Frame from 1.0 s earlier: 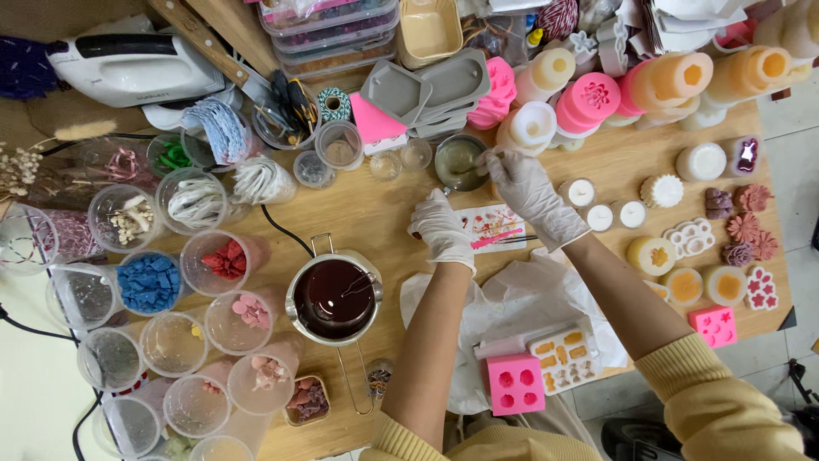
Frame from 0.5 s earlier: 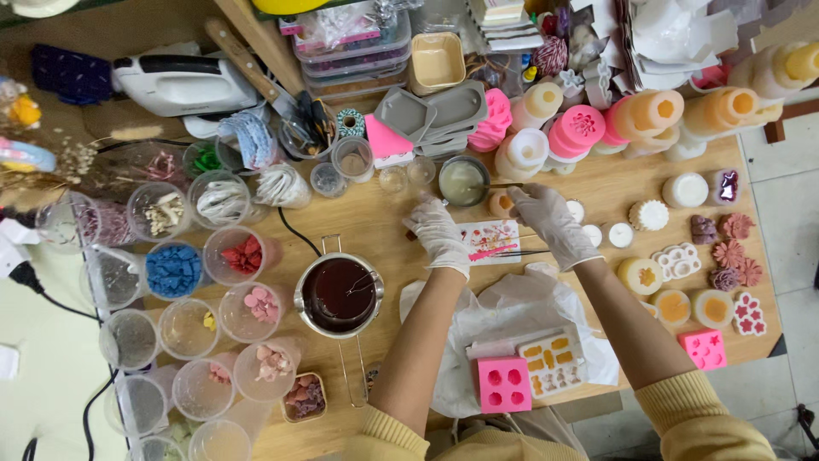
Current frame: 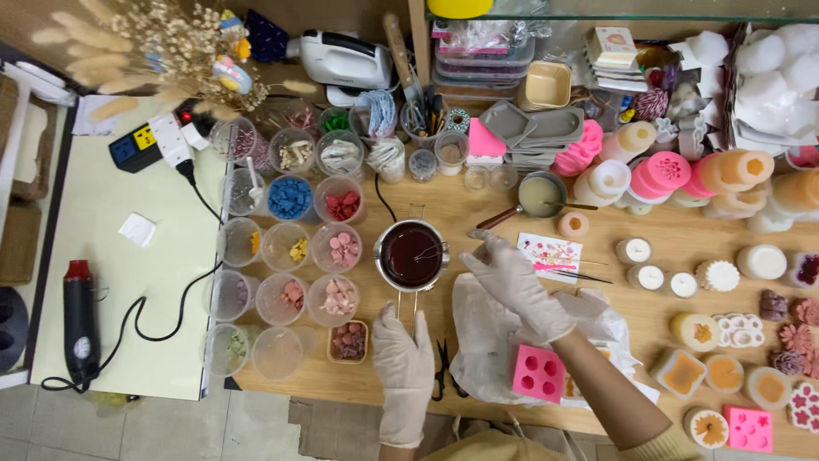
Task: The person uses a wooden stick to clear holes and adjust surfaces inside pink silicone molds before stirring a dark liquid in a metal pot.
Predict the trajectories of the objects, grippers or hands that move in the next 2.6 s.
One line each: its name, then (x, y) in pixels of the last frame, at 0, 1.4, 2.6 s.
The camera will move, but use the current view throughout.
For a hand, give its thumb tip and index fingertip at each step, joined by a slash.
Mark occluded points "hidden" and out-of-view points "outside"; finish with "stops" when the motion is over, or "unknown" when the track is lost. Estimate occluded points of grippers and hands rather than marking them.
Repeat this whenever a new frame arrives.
metal melting pot with long wire handle: (411, 255) (475, 319) (509, 352)
small wire whisk: (429, 252) (455, 362) (541, 398)
left hand: (420, 314)/(396, 302) (403, 408)/outside (464, 449)/outside
right hand: (466, 257)/(473, 235) (450, 426)/(447, 407) (572, 441)/(577, 437)

